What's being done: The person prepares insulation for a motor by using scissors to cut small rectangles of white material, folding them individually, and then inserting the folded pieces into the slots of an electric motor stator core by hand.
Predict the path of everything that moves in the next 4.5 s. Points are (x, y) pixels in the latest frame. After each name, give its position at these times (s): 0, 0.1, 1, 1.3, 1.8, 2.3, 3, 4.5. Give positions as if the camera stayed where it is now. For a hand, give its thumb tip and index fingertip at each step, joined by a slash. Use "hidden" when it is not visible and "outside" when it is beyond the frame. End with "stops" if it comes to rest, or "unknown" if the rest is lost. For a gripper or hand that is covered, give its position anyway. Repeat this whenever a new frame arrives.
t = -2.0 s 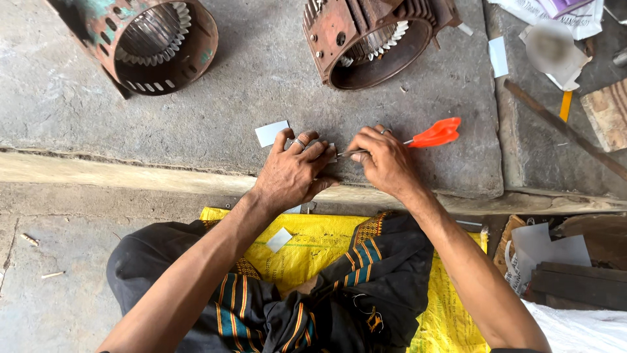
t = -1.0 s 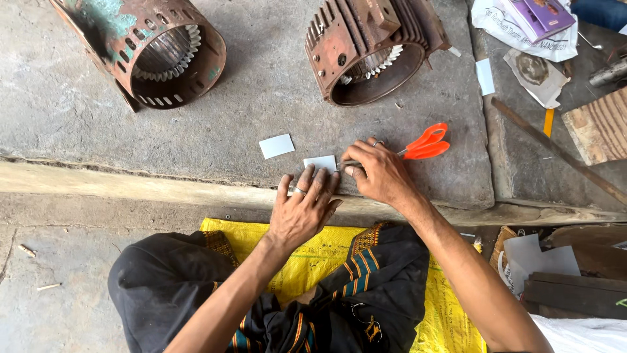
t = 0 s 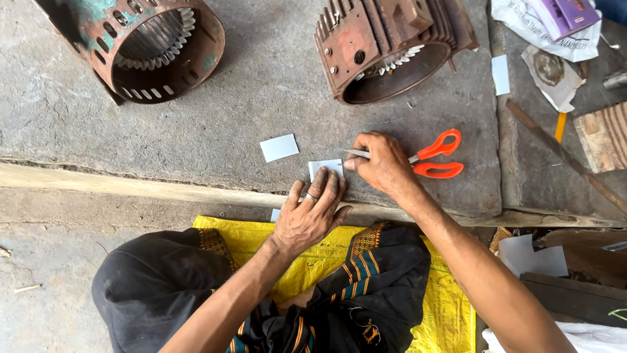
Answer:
orange-handled scissors: (409, 160) (411, 157) (409, 183) (407, 179) (408, 174) (410, 171) (430, 179) (420, 176)
small white insulation rectangle: (325, 170) (328, 167) (320, 181) (319, 179) (320, 180) (323, 178) (319, 179) (324, 177)
left hand: (347, 212)/(342, 178) (348, 210)/(342, 177) (343, 225)/(334, 187) (344, 221)/(334, 184) (344, 217)/(334, 184) (345, 214)/(336, 182) (341, 219)/(333, 184) (344, 212)/(339, 182)
right hand: (347, 163)/(355, 156) (349, 161)/(357, 154) (350, 181)/(356, 170) (345, 179)/(351, 167) (346, 174)/(352, 168) (352, 167)/(356, 152) (378, 172)/(376, 166) (357, 171)/(362, 163)

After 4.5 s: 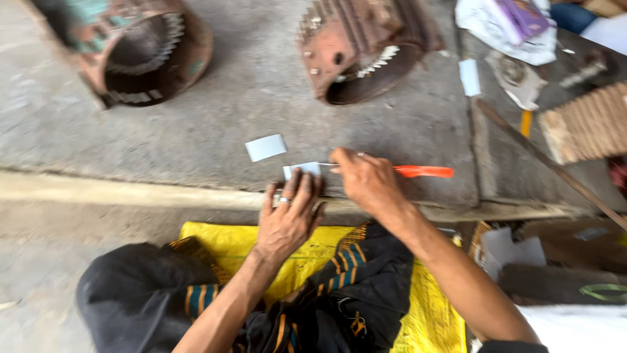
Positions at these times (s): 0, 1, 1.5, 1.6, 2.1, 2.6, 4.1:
orange-handled scissors: (392, 169) (380, 166) (380, 160) (380, 159) (377, 161) (378, 161) (387, 179)
small white insulation rectangle: (303, 172) (300, 172) (301, 167) (301, 167) (299, 170) (299, 174) (309, 196)
right hand: (334, 166)/(338, 159) (324, 175)/(331, 165) (327, 165)/(327, 158) (329, 161)/(328, 154) (325, 162)/(325, 156) (325, 159)/(326, 153) (358, 208)/(358, 192)

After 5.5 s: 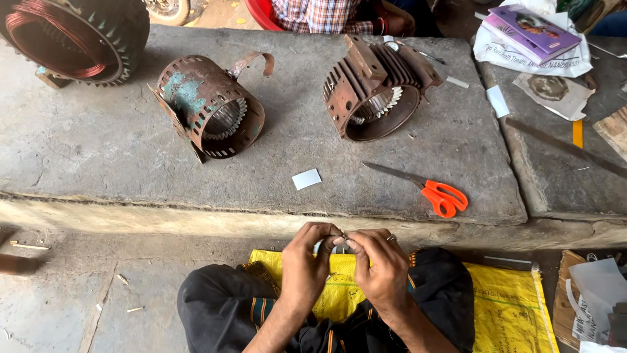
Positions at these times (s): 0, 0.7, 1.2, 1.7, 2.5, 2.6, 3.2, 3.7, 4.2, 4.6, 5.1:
orange-handled scissors: (416, 180) (418, 181) (404, 179) (397, 176) (400, 177) (400, 182) (409, 192) (408, 196) (410, 194) (406, 192) (403, 202)
small white insulation rectangle: (338, 241) (342, 193) (336, 197) stops
left hand: (337, 239)/(335, 232) (347, 190)/(330, 164) (344, 192)/(326, 159) stops
right hand: (355, 242)/(353, 234) (381, 172)/(381, 160) (366, 186)/(366, 180) (351, 191)/(360, 179) (358, 193)/(355, 189) (359, 196)/(354, 190) (377, 200)/(375, 184) (402, 197)/(369, 192) (401, 197)/(364, 189) (382, 198)/(362, 188) (348, 199)/(366, 196)

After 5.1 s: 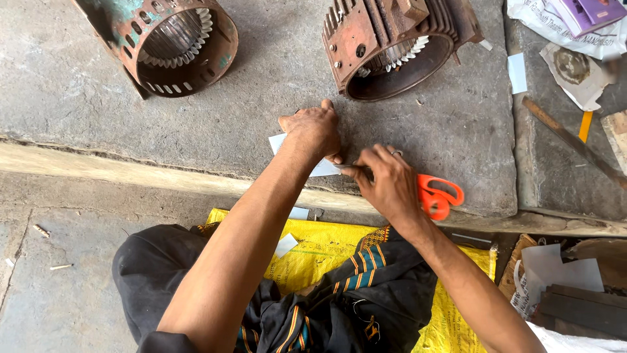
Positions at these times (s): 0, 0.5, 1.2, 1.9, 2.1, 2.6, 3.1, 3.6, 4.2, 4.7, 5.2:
right hand: (343, 172)/(364, 170) (354, 178)/(357, 165) (372, 169)/(353, 160) (370, 168)/(353, 161) (370, 168)/(355, 163) (367, 177)/(352, 174) (369, 170)/(355, 168) (361, 168)/(356, 165) (358, 169)/(346, 164) stops

